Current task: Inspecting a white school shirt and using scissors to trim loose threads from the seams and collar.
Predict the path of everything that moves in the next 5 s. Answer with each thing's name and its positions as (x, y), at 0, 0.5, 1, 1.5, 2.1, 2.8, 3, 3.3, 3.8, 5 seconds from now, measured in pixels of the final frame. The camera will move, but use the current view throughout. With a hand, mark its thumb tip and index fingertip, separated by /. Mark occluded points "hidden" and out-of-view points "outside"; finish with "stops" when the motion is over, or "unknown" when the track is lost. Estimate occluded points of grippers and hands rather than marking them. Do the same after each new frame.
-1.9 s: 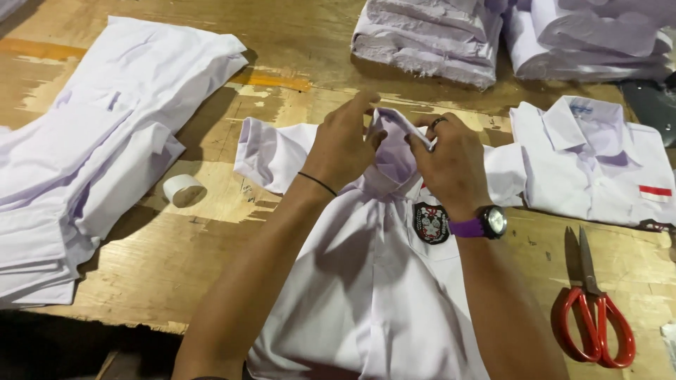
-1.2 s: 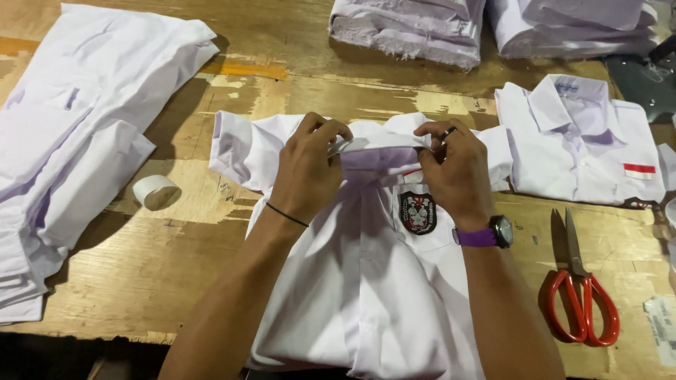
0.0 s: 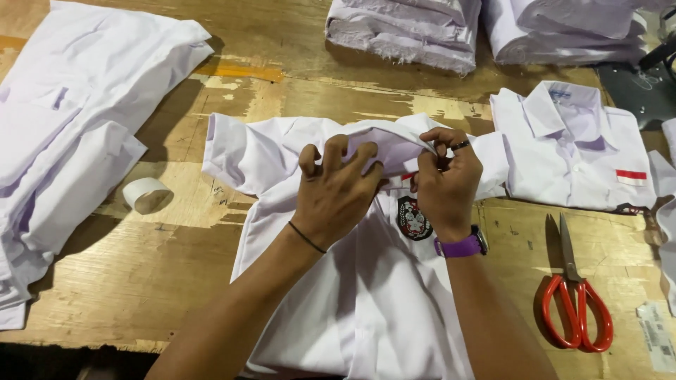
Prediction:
white school shirt with badge: (357, 248) (358, 250) (357, 252) (358, 252) (360, 252) (356, 241) (354, 239) (347, 237) stops
left hand: (377, 173)/(369, 177) (390, 193)/(387, 160) (361, 150)/(360, 152) (345, 140)/(345, 154) (341, 155)/(337, 138) (217, 142)/(188, 164) (175, 117)/(167, 144) (131, 112)/(135, 133) (265, 155)/(262, 136) (332, 136)/(333, 126)
right hand: (434, 153)/(428, 144) (426, 145)/(424, 139) (415, 144)/(412, 150) (405, 153)/(395, 150) (405, 151)/(407, 142) (452, 157)/(467, 144) (473, 161)/(494, 151) (510, 152)/(511, 145) (475, 137)/(478, 125) (361, 135)/(349, 122)

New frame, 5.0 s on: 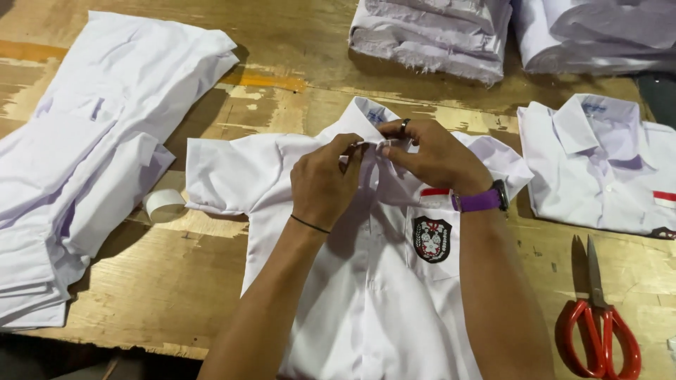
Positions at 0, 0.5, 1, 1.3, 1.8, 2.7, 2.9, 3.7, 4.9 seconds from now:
white school shirt with badge: (368, 259) (370, 259) (370, 260) (373, 259) (372, 258) (370, 257) (372, 259) (373, 262) (356, 244)
left hand: (355, 152)/(356, 142) (370, 158)/(372, 152) (375, 167)/(373, 159) (375, 168)/(375, 152) (377, 187)/(387, 156) (375, 218)/(366, 219) (372, 224)/(367, 221) (428, 137)/(404, 113) (378, 102)/(362, 107)
right hand: (385, 152)/(373, 138) (378, 151)/(378, 140) (384, 139)/(386, 135) (394, 155)/(379, 143) (403, 154)/(388, 138) (396, 128)/(387, 113) (392, 133)/(384, 120) (509, 190)/(535, 201) (507, 251)/(526, 255)

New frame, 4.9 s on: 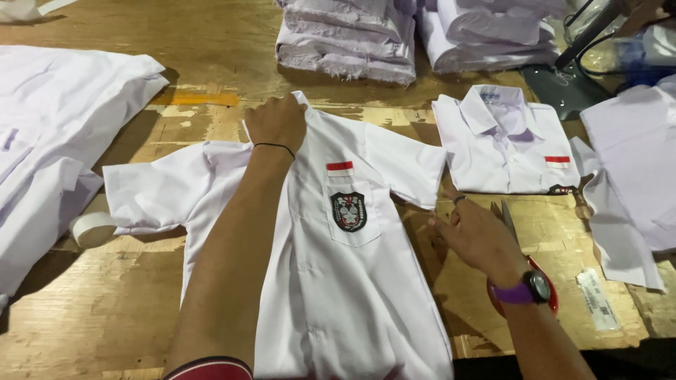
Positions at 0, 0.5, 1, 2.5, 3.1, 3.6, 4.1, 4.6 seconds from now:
white school shirt with badge: (304, 243) (301, 229) (304, 223) (309, 239) (305, 236) (313, 239) (338, 235) (314, 244)
left hand: (303, 106)/(291, 113) (282, 99)/(272, 104) (280, 93)/(272, 101) (334, 351)/(330, 361) (307, 331)/(302, 328) (113, 228)/(71, 203) (78, 292)/(53, 273) (170, 205)/(161, 203)
right hand: (428, 218)/(448, 221) (419, 274)/(428, 293) (438, 317)/(446, 315) (416, 353)/(402, 330) (360, 354)/(351, 352) (415, 350)/(401, 328) (461, 355)/(443, 326) (204, 148)/(214, 113)

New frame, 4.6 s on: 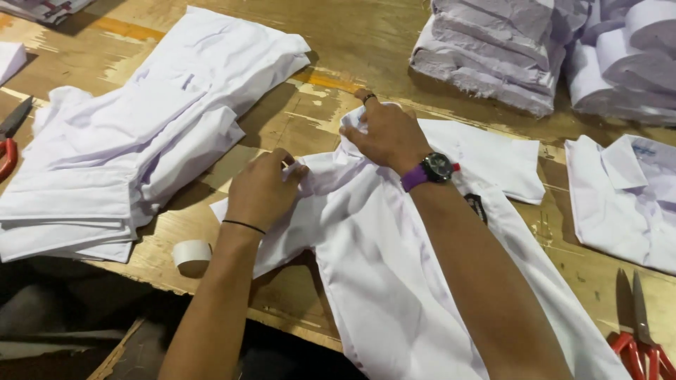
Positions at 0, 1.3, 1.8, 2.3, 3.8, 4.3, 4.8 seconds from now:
white school shirt with badge: (414, 248) (426, 251) (426, 251) (426, 251) (436, 251) (444, 248) (447, 247)
red-handled scissors: (643, 341) hidden hidden hidden hidden (305, 342) (313, 344)
small white tape roll: (192, 258) hidden (226, 293) (231, 291) (237, 304) hidden hidden
left hand: (302, 171)/(291, 166) (251, 302)/(248, 265) (244, 282)/(247, 279) (252, 287)/(247, 278) (250, 279)/(250, 271) (240, 281)/(241, 282) (234, 282)/(237, 282)
right hand: (344, 127)/(357, 98) (545, 328)/(548, 298) unknown

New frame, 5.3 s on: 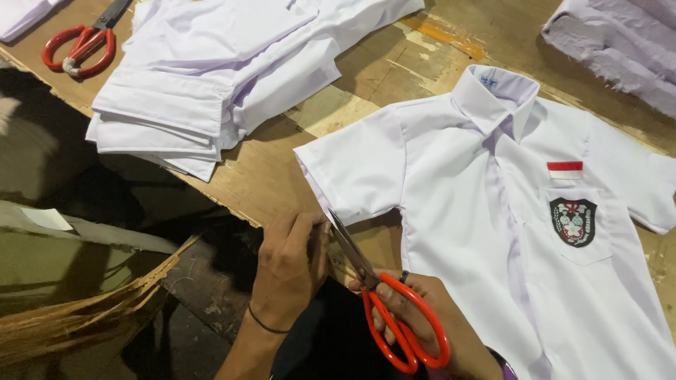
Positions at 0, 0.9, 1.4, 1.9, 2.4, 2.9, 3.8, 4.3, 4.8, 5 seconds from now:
white school shirt with badge: (518, 243) (512, 242) (501, 240) (467, 233) (462, 233) (449, 227) (431, 228) (420, 228) (414, 231) (414, 236)
red-handled scissors: (372, 284) (366, 277) (644, 375) outside outside outside stops
small white tape roll: hidden (306, 248) (205, 275) hidden hidden hidden hidden hidden hidden hidden
left hand: (326, 225)/(325, 224) (322, 229)/(326, 225) (215, 275)/(203, 249) (345, 224)/(340, 187) (327, 214)/(329, 189) (546, 119)/(530, 91) (505, 107)/(498, 94) (585, 119)/(578, 100) (590, 102)/(587, 99) (583, 97)/(576, 95)
right hand: (379, 285)/(350, 284) (363, 276)/(343, 280) (632, 338)/outside outside outside outside (675, 213)/outside (630, 200)/(643, 193) (624, 206)/(620, 199) (626, 206)/(622, 199)

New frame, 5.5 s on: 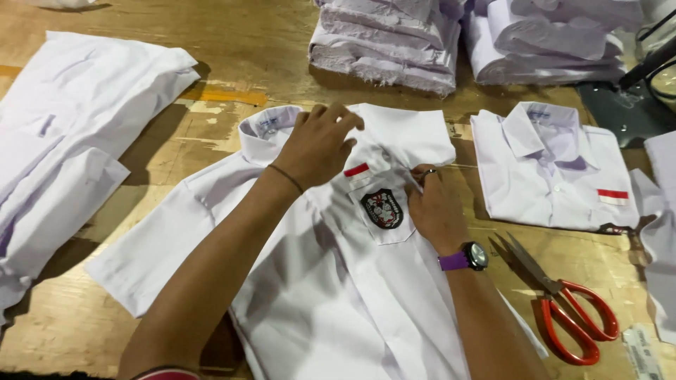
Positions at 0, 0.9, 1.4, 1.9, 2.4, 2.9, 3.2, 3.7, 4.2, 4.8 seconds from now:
white school shirt with badge: (338, 248) (334, 251) (332, 254) (344, 250) (342, 250) (344, 247) (342, 243) (340, 249) (339, 245) (334, 224)
left hand: (352, 143)/(356, 131) (306, 202)/(312, 203) (293, 198)/(308, 170) (309, 163)/(291, 142) (294, 139)/(287, 147) (290, 134)/(289, 142) (292, 136)/(290, 142) (301, 138)/(294, 144) (298, 135)/(293, 143) (286, 100)/(282, 108)
right hand: (410, 185)/(417, 174) (438, 378)/(419, 363) outside/(442, 374) outside outside/(480, 365) outside outside outside unknown

